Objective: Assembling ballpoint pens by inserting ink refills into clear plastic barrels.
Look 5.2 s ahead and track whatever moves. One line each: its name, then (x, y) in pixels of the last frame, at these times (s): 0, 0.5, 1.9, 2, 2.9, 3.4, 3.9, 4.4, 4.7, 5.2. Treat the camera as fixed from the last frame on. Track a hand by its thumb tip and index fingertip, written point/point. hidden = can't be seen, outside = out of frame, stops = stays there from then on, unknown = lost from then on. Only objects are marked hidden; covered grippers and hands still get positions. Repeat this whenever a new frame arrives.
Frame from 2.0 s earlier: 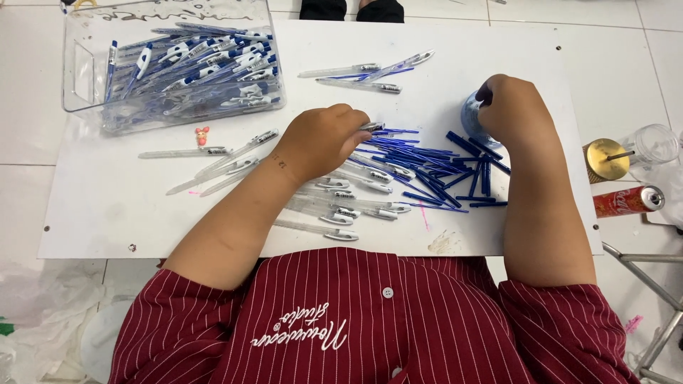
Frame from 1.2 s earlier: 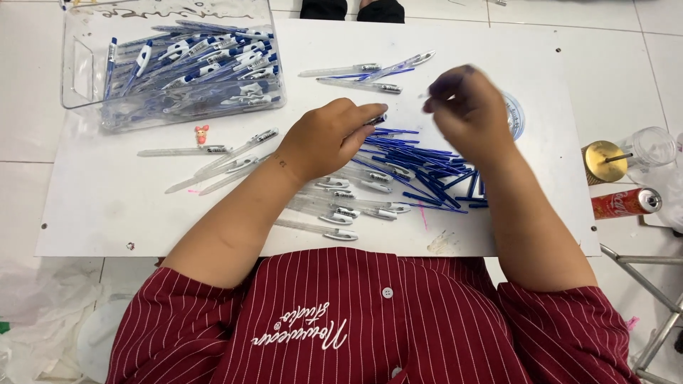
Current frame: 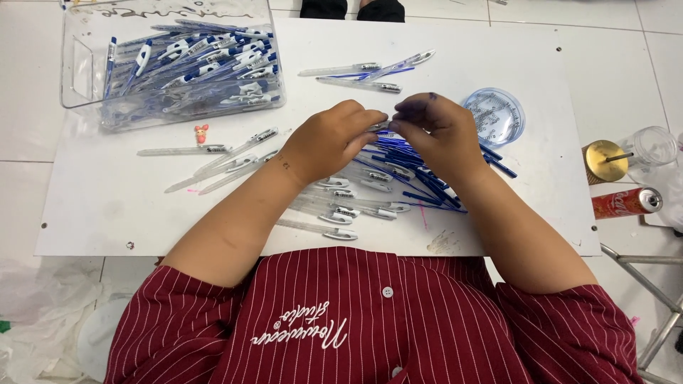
clear pen barrel with white clip: (377, 127) (360, 102) (369, 97) (369, 97) (372, 121) (350, 87) (359, 95) (375, 113) (376, 125) (373, 120)
thin blue ink refill: hidden hidden (406, 89) (406, 89) (389, 117) (361, 81) (370, 90) (387, 111) (388, 124) (388, 118)
left hand: (372, 133)/(384, 117) (361, 110)/(365, 92) (347, 110)/(373, 89) (346, 111)/(373, 89) (364, 124)/(377, 109) (348, 96)/(354, 74) (353, 103)/(362, 82) (366, 116)/(378, 105) (373, 129)/(385, 115) (369, 125)/(380, 110)
right hand: (398, 122)/(400, 106) (400, 135)/(393, 122) (453, 81)/(435, 81) (453, 81)/(435, 82) (402, 109)/(396, 94) (415, 155)/(415, 142) (421, 133)/(416, 127) (407, 119)/(405, 114) (400, 125)/(400, 118) (410, 114)/(413, 113)

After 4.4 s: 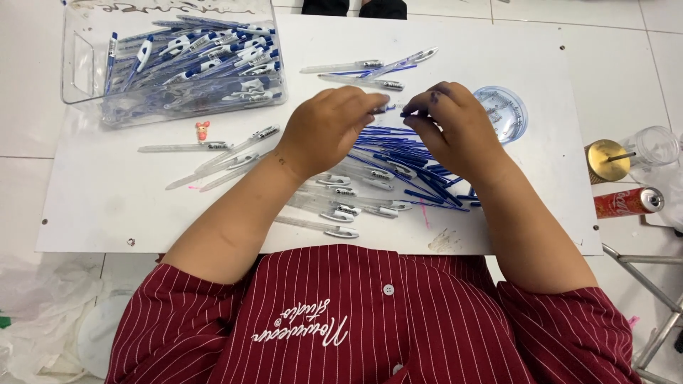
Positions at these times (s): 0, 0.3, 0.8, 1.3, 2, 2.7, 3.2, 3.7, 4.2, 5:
clear pen barrel with white clip: (379, 109) (380, 120) (377, 115) (382, 124) (374, 113) (378, 133) (377, 124) (380, 126) (375, 119) (289, 35)
dark blue pen plunger tube: (410, 114) (406, 119) (411, 112) (406, 124) (404, 106) (392, 132) (396, 120) (399, 124) (398, 117) (309, 30)
left hand: (370, 112)/(381, 100) (376, 124)/(389, 110) (372, 120)/(384, 105) (379, 128)/(389, 113) (375, 120)/(380, 103) (382, 137)/(383, 126) (379, 130)/(379, 116) (383, 132)/(384, 115) (379, 123)/(379, 109) (291, 36)/(287, 22)
right hand: (411, 115)/(409, 110) (404, 121)/(404, 113) (414, 110)/(417, 108) (403, 120)/(405, 117) (420, 101)/(413, 98) (402, 122)/(399, 134) (404, 115)/(400, 115) (407, 110)/(406, 124) (405, 116)/(404, 111) (450, 77)/(450, 68)

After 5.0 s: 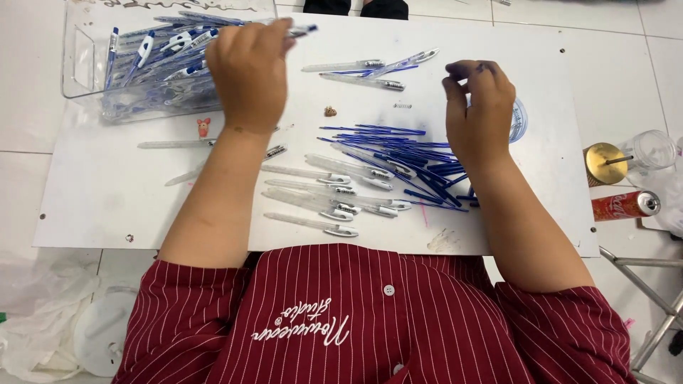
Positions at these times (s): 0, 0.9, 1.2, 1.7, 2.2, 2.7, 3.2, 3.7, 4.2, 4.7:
clear pen barrel with white clip: (186, 144) (186, 144) (186, 144) (248, 142) (281, 133) (323, 123) (376, 109) (403, 109) (401, 117) (398, 113)
clear pen barrel with white clip: (236, 145) (236, 145) (267, 138) (263, 143) (259, 149) (275, 144) stops
clear pen barrel with white clip: (190, 175) (190, 175) (190, 175) (234, 170) (240, 166) (248, 162) stops
left hand: (293, 34)/(289, 20) (296, 143)/(252, 111) (281, 155)/(255, 125) (321, 130)/(297, 108) (323, 129)/(322, 126) (327, 124)/(336, 121) (356, 112)/(364, 105) (382, 116)/(397, 105) (388, 122)/(402, 111) (386, 118)/(397, 107)
right hand: (449, 80)/(450, 71) (448, 84)/(450, 76) (446, 87)/(451, 69) (450, 83)/(456, 69) (477, 99)/(480, 91) (481, 114)/(482, 105) (485, 87)/(488, 79) (412, 111)/(408, 105) (408, 121)/(409, 112) (405, 120)/(406, 111)

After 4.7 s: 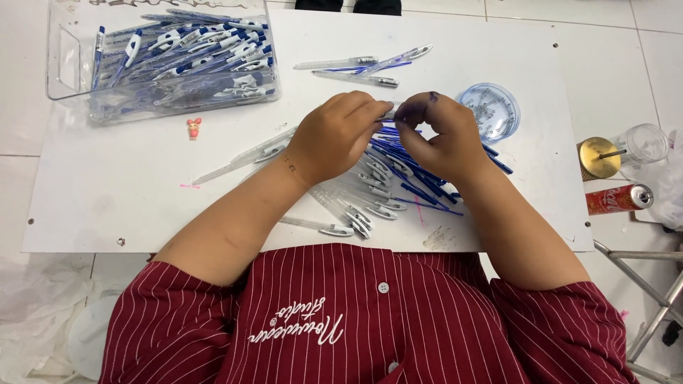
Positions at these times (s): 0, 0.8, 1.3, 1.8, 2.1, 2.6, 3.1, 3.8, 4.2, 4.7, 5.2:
clear pen barrel with white clip: (385, 115) (381, 109) (376, 105) (378, 111) (377, 111) (376, 107) (375, 92) (371, 89) (369, 94) (371, 97) (382, 117)
thin blue ink refill: hidden hidden hidden hidden hidden hidden (402, 92) (410, 83) (403, 90) (402, 92) (401, 116)
left hand: (378, 117)/(389, 106) (374, 113)/(383, 98) (370, 110)/(376, 96) (370, 114)/(378, 101) (369, 114)/(378, 102) (368, 110)/(379, 96) (350, 106)/(380, 82) (345, 106)/(376, 80) (346, 107)/(375, 83) (345, 110)/(376, 82) (374, 118)/(388, 98)
right hand: (397, 119)/(398, 110) (395, 138)/(390, 123) (401, 140)/(396, 126) (404, 137)/(397, 129) (402, 139)/(399, 129) (405, 126)/(403, 117) (427, 95)/(416, 90) (450, 83)/(434, 83) (442, 89)/(429, 89) (440, 84)/(426, 90) (400, 112)/(397, 102)

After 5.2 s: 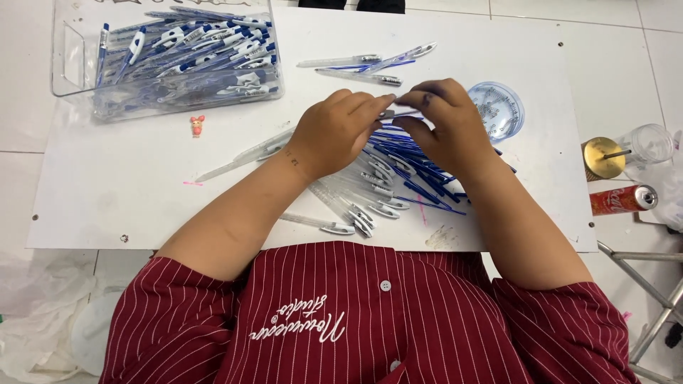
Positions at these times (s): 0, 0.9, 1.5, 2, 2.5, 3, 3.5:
clear pen barrel with white clip: (385, 114) (379, 97) (379, 100) (380, 96) (376, 94) (372, 92) (368, 90)
thin blue ink refill: (403, 114) (390, 95) (390, 97) (388, 91) hidden hidden hidden
thin blue ink refill: hidden hidden hidden (401, 100) (409, 105) (410, 116) (410, 116)
left hand: (376, 116)/(391, 96) (369, 100)/(378, 85) (369, 101)/(380, 87) (369, 101)/(384, 82) (362, 100)/(388, 83) (358, 102)/(381, 86) (363, 99)/(371, 72)
right hand: (402, 111)/(400, 100) (420, 133)/(411, 119) (422, 140)/(414, 131) (418, 105)/(412, 98) (424, 111)/(415, 100) (438, 101)/(431, 89) (457, 134)/(455, 120)

